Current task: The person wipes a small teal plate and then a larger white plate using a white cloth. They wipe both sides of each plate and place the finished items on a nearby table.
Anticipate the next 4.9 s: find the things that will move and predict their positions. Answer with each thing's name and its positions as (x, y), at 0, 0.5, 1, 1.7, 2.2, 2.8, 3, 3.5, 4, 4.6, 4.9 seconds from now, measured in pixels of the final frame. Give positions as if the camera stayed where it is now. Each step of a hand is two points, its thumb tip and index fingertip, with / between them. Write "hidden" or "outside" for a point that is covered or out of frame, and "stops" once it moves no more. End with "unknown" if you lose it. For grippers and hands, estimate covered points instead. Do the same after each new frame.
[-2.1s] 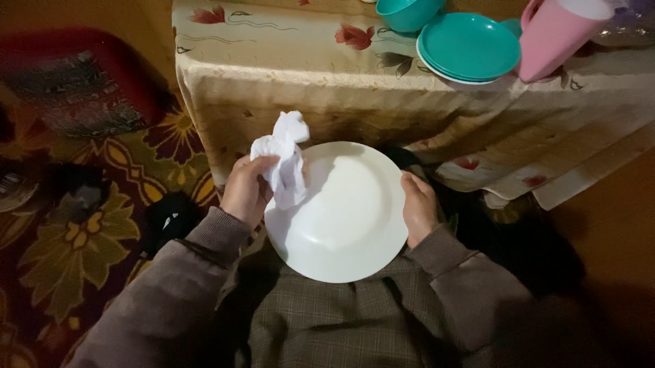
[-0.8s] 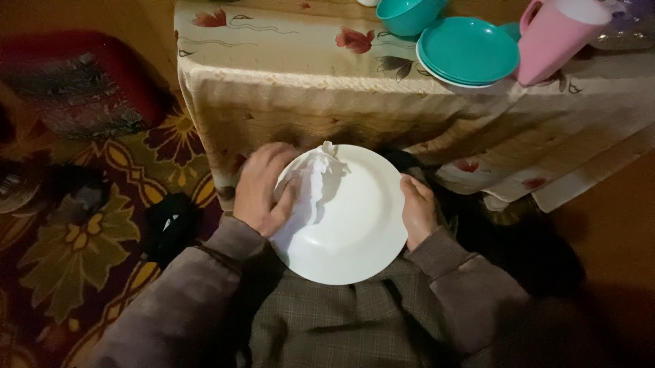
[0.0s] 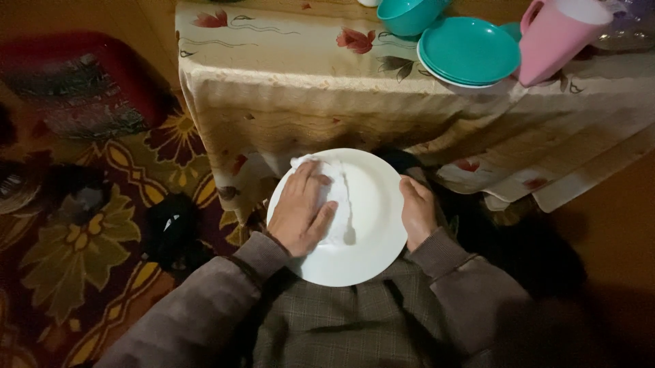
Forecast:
large white plate: (338, 218) (339, 215) (336, 213) (337, 212) (335, 211) (324, 212) (323, 223) (319, 226) (317, 222) (313, 220) (325, 215)
white cloth: (327, 199) (313, 195) (360, 229) (329, 195) (377, 244) (377, 237) (325, 196) (349, 213) (371, 232) (368, 228) (292, 191)
left hand: (333, 203)/(329, 184) (322, 197)/(314, 162) (370, 241)/(376, 196) (336, 207)/(333, 169) (380, 263)/(395, 224) (393, 263)/(392, 214) (335, 200)/(332, 165) (355, 221)/(360, 183) (385, 255)/(379, 203) (378, 242)/(381, 200) (294, 181)/(293, 160)
right hand: (400, 176)/(392, 173) (401, 176)/(393, 173) (404, 176)/(400, 175) (399, 177)/(395, 171) (396, 178)/(384, 173) (392, 195)/(373, 199) (381, 185)/(372, 182) (374, 188)/(364, 180) (380, 189)/(366, 182) (370, 181)/(365, 180) (384, 179)/(370, 171)

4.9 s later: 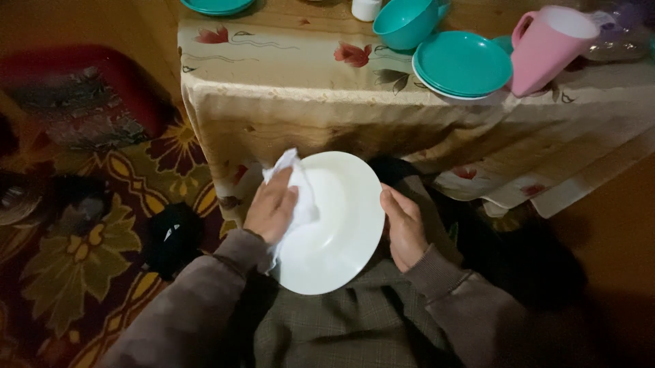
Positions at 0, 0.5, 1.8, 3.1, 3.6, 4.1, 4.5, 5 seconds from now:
large white plate: (323, 223) (325, 220) (350, 219) (340, 220) (332, 224) (326, 218) (338, 214) (369, 184)
white cloth: (292, 199) (323, 205) (318, 208) (330, 210) (332, 205) (342, 207) (362, 219) (336, 184)
left hand: (294, 189)/(292, 168) (328, 206)/(325, 170) (320, 217)/(325, 180) (347, 216)/(340, 178) (345, 214)/(333, 169) (358, 230)/(349, 181) (372, 247)/(375, 197) (327, 214)/(352, 182)
right hand: (382, 187)/(368, 179) (387, 186)/(374, 180) (417, 179)/(404, 175) (410, 179)/(396, 180) (400, 181)/(376, 177) (385, 192)/(342, 187) (390, 187)/(359, 178) (407, 181)/(386, 170)

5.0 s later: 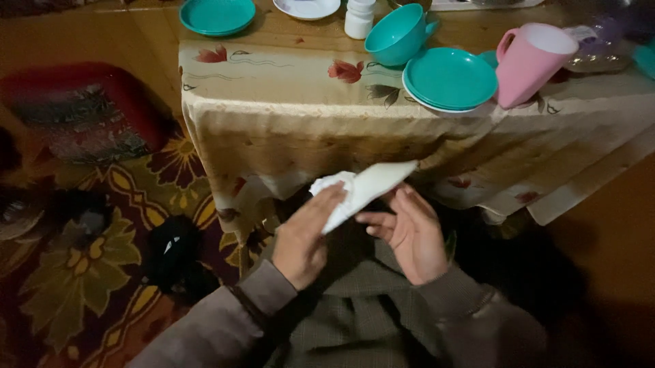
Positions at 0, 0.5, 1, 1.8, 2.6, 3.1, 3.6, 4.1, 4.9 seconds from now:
large white plate: (363, 194) (342, 230) (342, 239) (321, 239) (321, 244) (327, 232) (331, 228) (332, 232) (303, 241)
white cloth: (332, 194) (289, 225) (317, 223) (321, 209) (350, 222) (308, 196) (307, 203) (330, 219) (305, 179)
left hand: (323, 224)/(347, 193) (298, 196)/(295, 185) (366, 271)/(348, 222) (348, 250)/(347, 205) (370, 269)/(355, 222) (330, 236)/(310, 197) (312, 223)/(299, 185) (335, 240)/(326, 197) (336, 218)/(314, 172)
right hand: (400, 191)/(380, 181) (391, 201)/(391, 181) (387, 199)/(383, 188) (374, 207)/(369, 191) (376, 209)/(371, 195) (383, 202)/(376, 190) (387, 199)/(381, 187) (390, 199)/(386, 190) (374, 205)/(362, 191)

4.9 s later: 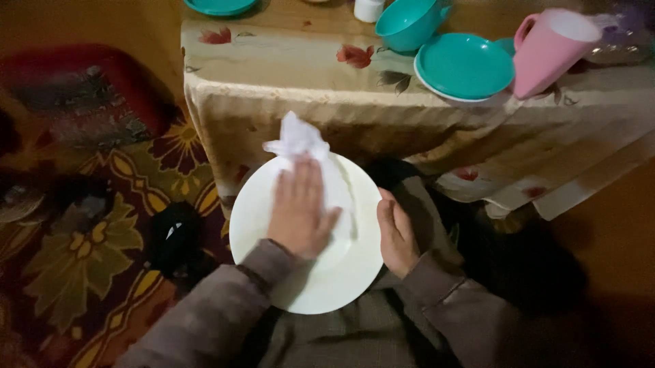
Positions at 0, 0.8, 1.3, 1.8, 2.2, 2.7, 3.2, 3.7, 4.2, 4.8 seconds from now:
large white plate: (307, 232) (361, 203) (342, 214) (326, 221) (343, 213) (337, 214) (363, 205) (383, 182) (426, 221) outside
white cloth: (310, 169) (335, 202) (310, 186) (356, 208) (294, 182) (363, 239) (359, 246) (317, 233) (308, 234) (292, 211)
left hand: (341, 209)/(319, 162) (347, 241)/(338, 201) (315, 206)/(309, 168) (371, 246)/(368, 193) (312, 208)/(308, 173) (376, 275)/(376, 227) (375, 285)/(371, 242) (336, 229)/(315, 247) (320, 229)/(312, 239) (303, 201)/(285, 231)
right hand: (381, 198)/(368, 183) (421, 174)/(417, 169) (375, 207)/(389, 185) (367, 204)/(374, 189) (402, 185)/(390, 179) (403, 185)/(393, 178) (426, 177)/(429, 182) (459, 178)/(452, 175) (510, 187)/(507, 179) outside

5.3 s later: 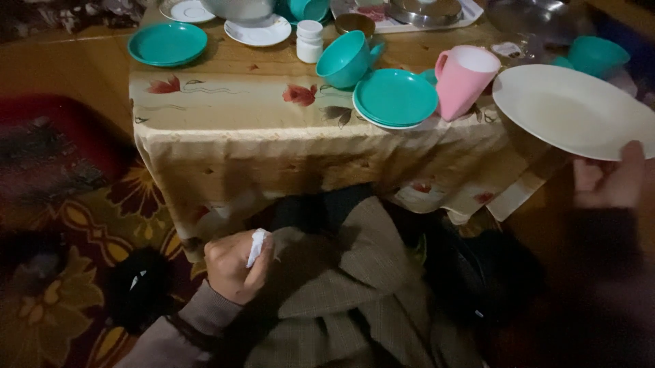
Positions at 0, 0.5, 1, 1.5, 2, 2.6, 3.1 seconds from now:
large white plate: (575, 112) (574, 118) (524, 76) (487, 47) stops
white cloth: (257, 246) (259, 247) (262, 245) (265, 248) (260, 240) (263, 201) (315, 193)
left hand: (266, 237)/(258, 262) (270, 240)/(267, 259) (271, 237)/(264, 261) (272, 240)/(270, 259) (267, 232)/(266, 261) (261, 181)/(275, 168) (191, 90)/(159, 54)
right hand: (620, 145)/(638, 129) (618, 151)/(645, 146) (550, 117)/(567, 109) (513, 108)/(515, 107) (539, 132)/(552, 126) (271, 225)/(284, 174) (338, 170)/(329, 156)

